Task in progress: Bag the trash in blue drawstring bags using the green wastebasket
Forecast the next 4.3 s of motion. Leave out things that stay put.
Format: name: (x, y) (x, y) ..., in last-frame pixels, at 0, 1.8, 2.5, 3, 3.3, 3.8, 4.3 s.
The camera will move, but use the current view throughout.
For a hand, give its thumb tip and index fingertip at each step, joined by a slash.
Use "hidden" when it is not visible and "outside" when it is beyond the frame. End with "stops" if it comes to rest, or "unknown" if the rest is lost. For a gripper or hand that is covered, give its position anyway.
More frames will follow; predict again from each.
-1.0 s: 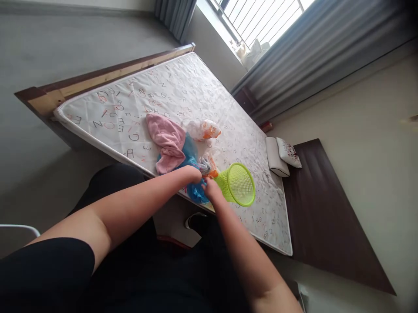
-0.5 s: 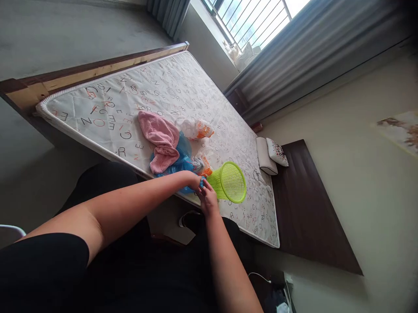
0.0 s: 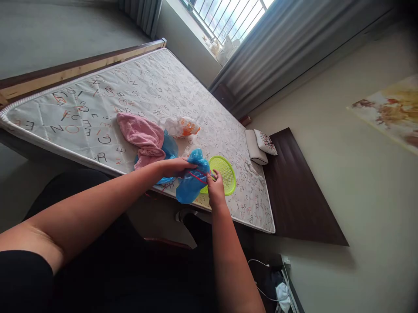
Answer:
blue drawstring trash bag: (193, 178) (208, 180) (206, 174) (197, 178) (194, 189) (197, 188) (201, 190)
right hand: (207, 172)/(211, 170) (234, 183)/(233, 178) (226, 180)/(227, 176) (204, 176)/(211, 173) (207, 181)/(211, 175) (219, 181)/(220, 178) (227, 192)/(224, 186)

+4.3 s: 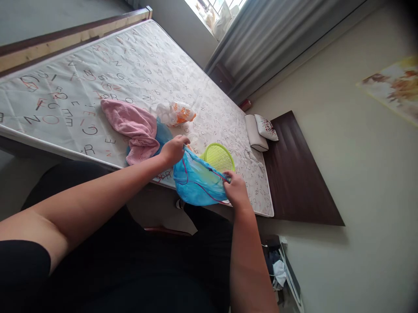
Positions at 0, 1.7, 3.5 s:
blue drawstring trash bag: (198, 180) (217, 164) (206, 174)
left hand: (180, 149)/(190, 145) (208, 160)/(210, 160) (192, 167)/(191, 166)
right hand: (224, 181)/(221, 175) (230, 178)/(229, 177) (228, 176)/(225, 177)

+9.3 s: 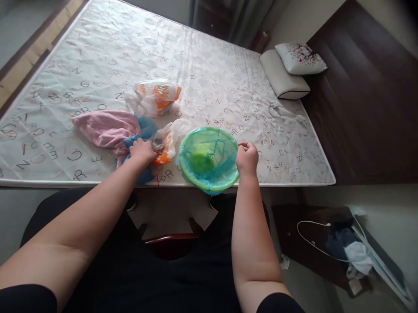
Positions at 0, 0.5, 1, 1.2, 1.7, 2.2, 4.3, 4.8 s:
blue drawstring trash bag: (209, 159) (209, 159) (209, 159) (209, 159) (217, 155) (216, 152) (198, 147) (195, 147)
green mesh wastebasket: (208, 159) (208, 159) (208, 159) (208, 159) (213, 158) (211, 159) (192, 146) (193, 146)
white and orange plastic bag with gray wad: (170, 141) (157, 76) (213, 168) (215, 167) (200, 154) (195, 149) (187, 143) (187, 143)
left hand: (161, 152)/(151, 144) (139, 108)/(120, 92) (209, 160)/(215, 147) (208, 154)/(203, 125) (188, 152)/(183, 134) (187, 148)/(193, 140) (173, 141)/(175, 140) unknown
right hand: (242, 148)/(238, 146) (248, 145)/(246, 144) (213, 163)/(210, 135) (215, 157)/(211, 141) (199, 166)/(198, 159) (195, 151)/(196, 151) (196, 135)/(194, 134) (217, 150)/(213, 150)

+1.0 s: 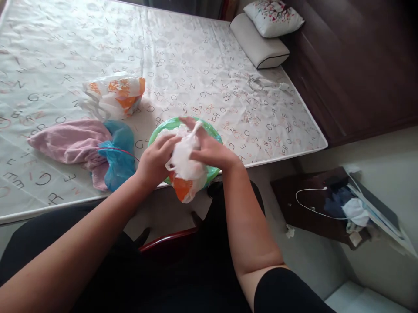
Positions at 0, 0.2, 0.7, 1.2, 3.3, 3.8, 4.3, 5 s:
blue drawstring trash bag: (204, 139) (204, 139) (194, 146) (188, 144) (167, 143) (172, 143) (165, 137) (148, 127)
green mesh wastebasket: (185, 148) (185, 148) (193, 150) (190, 152) (166, 142) (170, 142) (164, 137) (151, 134)
white and orange plastic bag with gray wad: (185, 162) (189, 160) (178, 149) (168, 145) (157, 141) stops
left hand: (182, 154)/(184, 139) (179, 148)/(166, 116) (162, 149)/(155, 131) (159, 146)/(166, 136) (143, 142)/(146, 140) unknown
right hand: (183, 157)/(174, 126) (187, 149)/(181, 133) (181, 162)/(178, 155) (170, 147)/(170, 147) (165, 129)/(163, 129) (195, 141)/(191, 142) (195, 134)/(197, 130) (199, 113)/(195, 112)

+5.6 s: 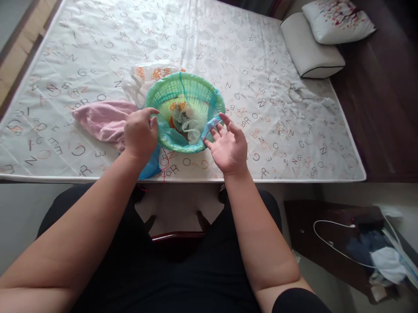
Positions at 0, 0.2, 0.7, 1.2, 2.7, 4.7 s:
blue drawstring trash bag: (185, 114) (184, 114) (181, 114) (185, 112) (210, 133) (222, 127)
left hand: (155, 121)/(160, 115) (157, 125)/(162, 118) (155, 125)/(160, 119) (159, 121)/(159, 112) (200, 158)/(196, 156) unknown
right hand: (231, 120)/(221, 114) (230, 123)/(219, 118) (222, 121)/(207, 115) (215, 123)/(204, 120) unknown

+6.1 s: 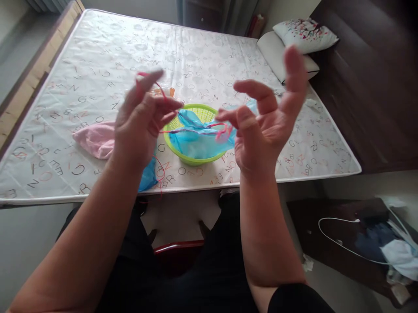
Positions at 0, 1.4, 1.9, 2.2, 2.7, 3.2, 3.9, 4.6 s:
blue drawstring trash bag: (204, 136) (203, 141) (198, 148) (201, 140) (217, 128) (201, 136) (200, 143) (198, 144)
left hand: (165, 97)/(175, 106) (167, 110)/(176, 111) (193, 138)/(199, 132) (204, 147)/(199, 125) (209, 155)/(212, 139) (211, 151)/(202, 153) (209, 155)/(212, 148) (210, 161)/(207, 165)
right hand: (232, 106)/(279, 46) (220, 162)/(220, 160) (197, 138)/(196, 147) (209, 124)/(206, 146) (187, 158)/(192, 166) (210, 125)/(203, 145) (219, 119)/(207, 123) (217, 113)/(210, 114)

